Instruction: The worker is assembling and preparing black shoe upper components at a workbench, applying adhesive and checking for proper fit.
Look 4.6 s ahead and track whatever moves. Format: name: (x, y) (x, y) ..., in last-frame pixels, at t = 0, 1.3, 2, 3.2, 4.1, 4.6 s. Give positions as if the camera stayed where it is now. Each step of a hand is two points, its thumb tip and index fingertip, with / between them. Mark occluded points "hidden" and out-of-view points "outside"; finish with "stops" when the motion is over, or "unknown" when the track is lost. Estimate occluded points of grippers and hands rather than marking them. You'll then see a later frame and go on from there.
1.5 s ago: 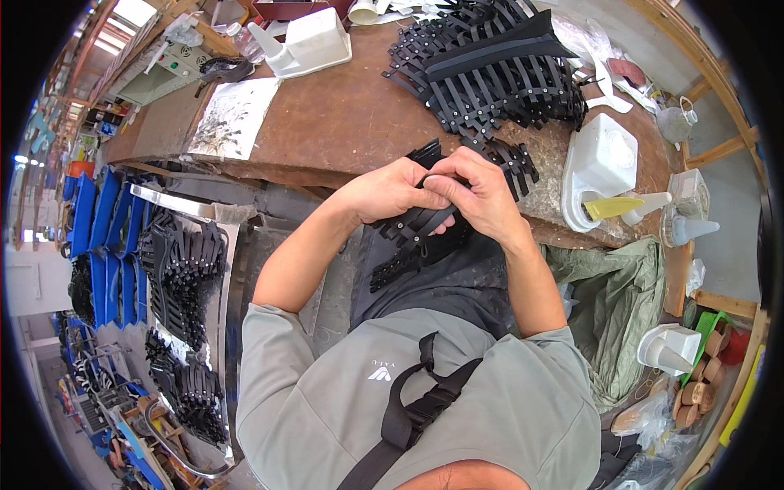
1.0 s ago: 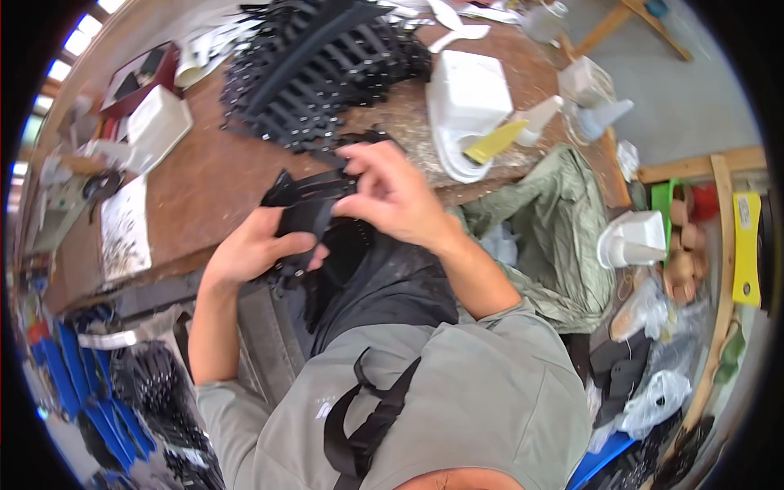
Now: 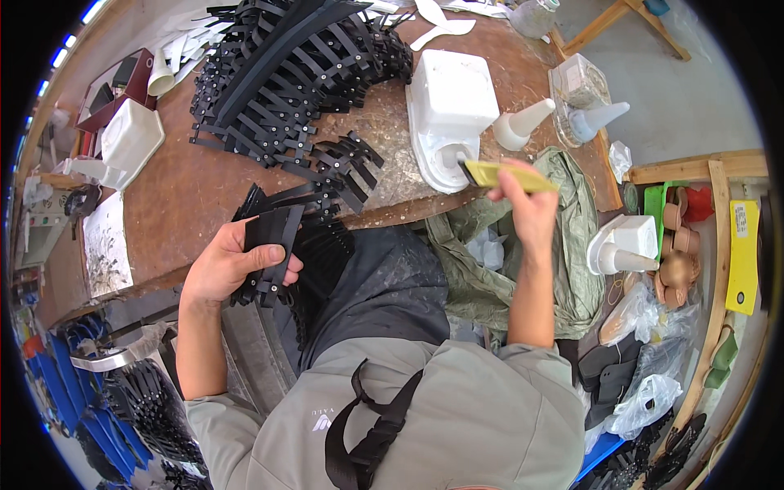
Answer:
black strappy studded shoe upper: (303, 241) (282, 263) (272, 256) (279, 252) (242, 238) (245, 229)
yellow glue brush: (508, 176) (372, 189) (312, 161) (423, 145) (475, 148) (475, 148)
left hand: (283, 249)/(287, 242) (290, 246)/(305, 233) (281, 252)/(298, 235) (259, 264)/(270, 250) (348, 210)/(327, 179) (333, 199)/(327, 174)
right hand: (502, 176)/(500, 166) (374, 193)/(363, 173) (307, 170)/(304, 154) (411, 145)/(406, 135) (424, 193)/(422, 188) (382, 189)/(373, 178)

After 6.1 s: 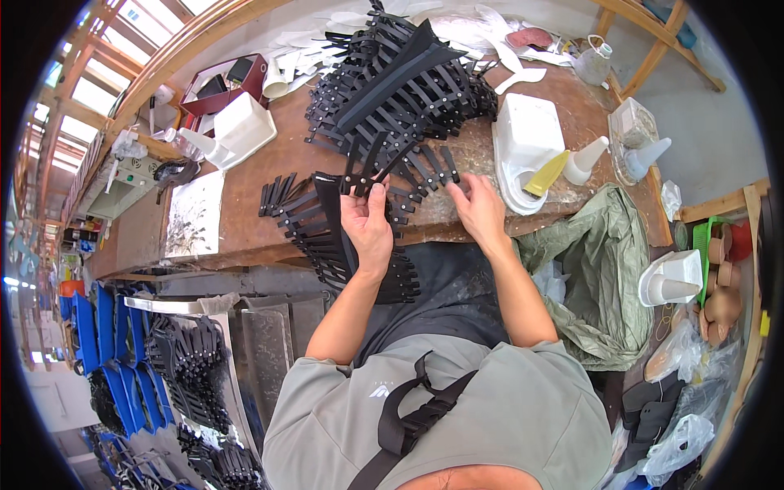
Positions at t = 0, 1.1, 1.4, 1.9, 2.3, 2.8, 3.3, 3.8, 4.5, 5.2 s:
black strappy studded shoe upper: (341, 220) (356, 224) (365, 225) (367, 222) (364, 221) (373, 222) (373, 226) (377, 225) (386, 222) (388, 218)
yellow glue brush: (546, 174) (546, 174) (546, 174) (546, 174) (546, 174) (546, 174) (546, 174) (546, 174) (546, 174) (582, 187)
left hand: (378, 186)/(372, 180) (409, 220)/(384, 195) (435, 216)/(437, 217) (432, 208)/(442, 201) (444, 212)/(454, 208) (459, 236)/(458, 247) (462, 233)/(465, 223) (460, 225)/(465, 222) (472, 234)/(477, 236) (466, 232)/(467, 230)
right hand: (448, 190)/(458, 184) (456, 194)/(460, 188) (463, 213)/(468, 199) (452, 223)/(450, 215) (466, 279)/(461, 276) (439, 219)/(434, 211) (453, 210)/(449, 198) (464, 215)/(459, 203) (467, 210)/(467, 209) (573, 184)/(577, 174)

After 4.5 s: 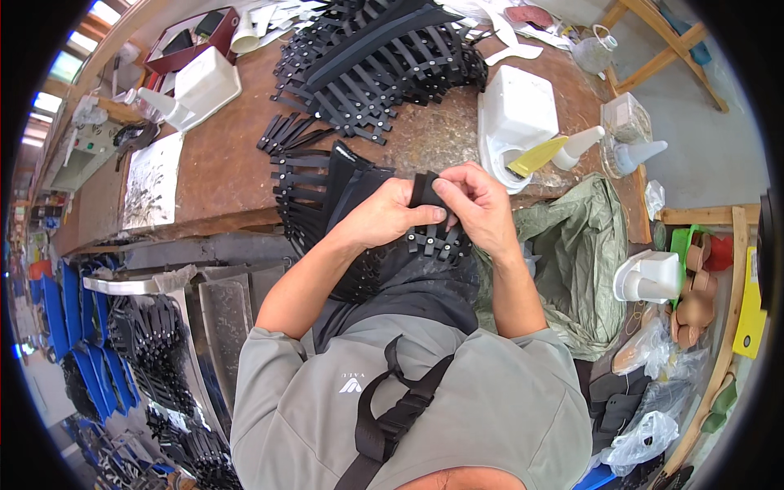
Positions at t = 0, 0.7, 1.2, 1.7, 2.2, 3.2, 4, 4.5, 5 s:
yellow glue brush: (537, 157) (567, 172) (542, 184) (549, 208) (477, 162) (503, 160) (496, 150) (541, 156) (545, 172)
left hand: (443, 213)/(448, 214) (436, 210)/(437, 207) (437, 203)/(436, 197) (444, 203)/(444, 197) (443, 209)/(450, 197) (442, 203)/(440, 200) (443, 205)/(443, 201) (432, 203)/(434, 201) (426, 196)/(432, 194)
right hand: (439, 186)/(438, 184) (557, 167)/(562, 157) (542, 183)/(539, 177) (540, 210)/(541, 196) (467, 169)/(465, 155) (489, 171)/(486, 161) (479, 158)/(476, 147) (525, 157)/(533, 154) (470, 233)/(459, 210)

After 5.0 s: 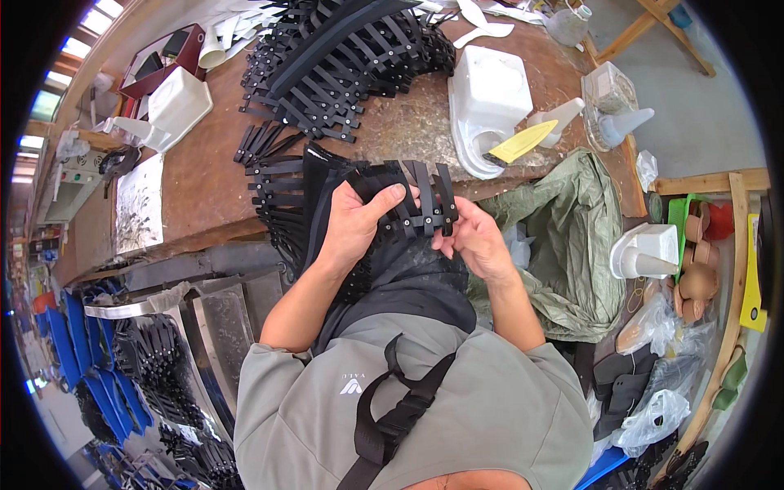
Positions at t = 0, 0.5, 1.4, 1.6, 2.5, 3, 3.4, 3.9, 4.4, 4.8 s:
yellow glue brush: (519, 143) (519, 143) (519, 143) (519, 143) (546, 156) (551, 171) (474, 168) (494, 178) (509, 173) (482, 146)
left hand: (401, 190)/(408, 187) (428, 206)/(411, 187) (435, 211)/(437, 212) (440, 214)/(443, 211) (431, 215)/(433, 214) (438, 218)/(442, 207) (437, 216)/(445, 202) (433, 214)/(435, 214) (428, 211)/(428, 211) (438, 222)/(438, 218)
right hand: (452, 224)/(440, 201) (431, 218)/(433, 198) (440, 197)/(439, 187) (442, 190)/(443, 187) (545, 153)/(577, 140) (558, 169)/(548, 148) (468, 169)/(465, 151) (488, 179)/(484, 163) (511, 169)/(508, 155) (473, 148)/(468, 133)

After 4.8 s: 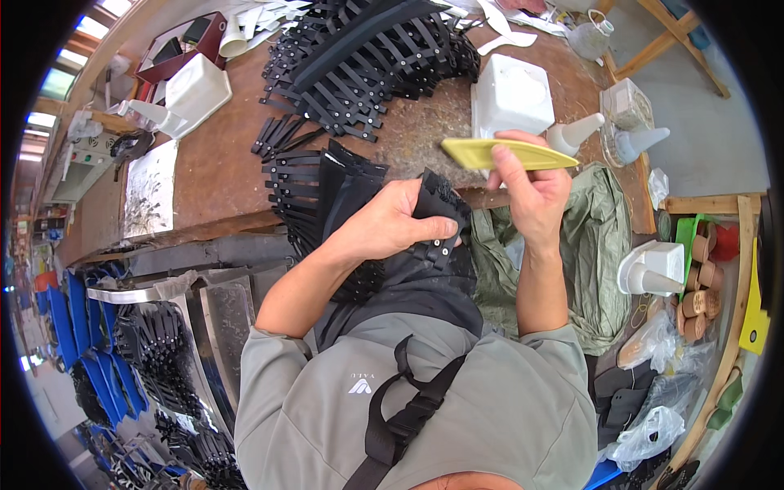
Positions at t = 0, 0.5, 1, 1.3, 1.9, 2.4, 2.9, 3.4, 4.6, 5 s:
black strappy studded shoe upper: (341, 198) (336, 197) (338, 204) (342, 199) (333, 199) (310, 203) (245, 27) (192, 0) (172, 7) (172, 7)
yellow glue brush: (507, 154) (517, 178) (528, 149) stops
black strappy studded shoe upper: (349, 47) (349, 47) (349, 47) (349, 47) (349, 47) (349, 47) (349, 47) (349, 47) (383, 33) outside
left hand: (457, 226)/(457, 222) (448, 218)/(448, 218) (428, 220)/(428, 216) (433, 207)/(433, 206) (326, 253)/(326, 235) (306, 288)/(337, 277) (152, 136)/(155, 100) (131, 33)/(134, 33) (328, 78)/(339, 82) (235, 149)/(245, 131)
right hand: (496, 155)/(492, 140) (499, 182)/(495, 165) (524, 144)/(530, 135) (525, 164)/(551, 147) (360, 218)/(358, 203) (339, 219)/(324, 205) outside (238, 149)/(245, 144) (411, 28)/(435, 26) outside

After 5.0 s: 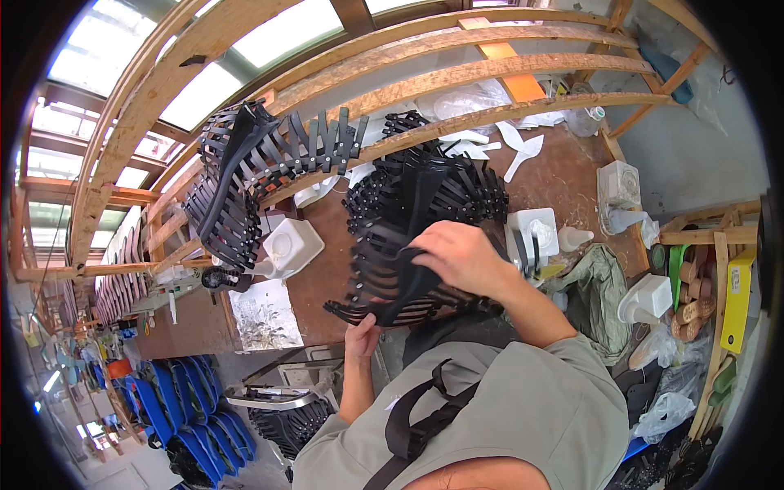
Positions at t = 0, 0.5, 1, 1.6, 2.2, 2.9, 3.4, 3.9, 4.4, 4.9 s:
black strappy studded shoe upper: (410, 279) (422, 229) (418, 240) (402, 315) (435, 331) (426, 334) (435, 331) (443, 328) (440, 337) (419, 365)
left hand: (373, 317)/(373, 302) (401, 265)/(400, 266) (402, 263)/(402, 260) (377, 339)/(379, 323) (465, 352)/(463, 340) (356, 333)/(343, 330) (363, 283)/(363, 270) (360, 298)/(362, 288) (365, 333)/(361, 325) (355, 336)/(354, 326)
right hand: (422, 262)/(420, 243) (427, 193)/(429, 178) (417, 225)/(411, 210) (403, 282)/(397, 264) (418, 326)/(412, 308) (377, 340)/(365, 330) (417, 285)/(410, 281) (416, 280)/(407, 283) (422, 275)/(408, 279) (410, 308)/(403, 288)

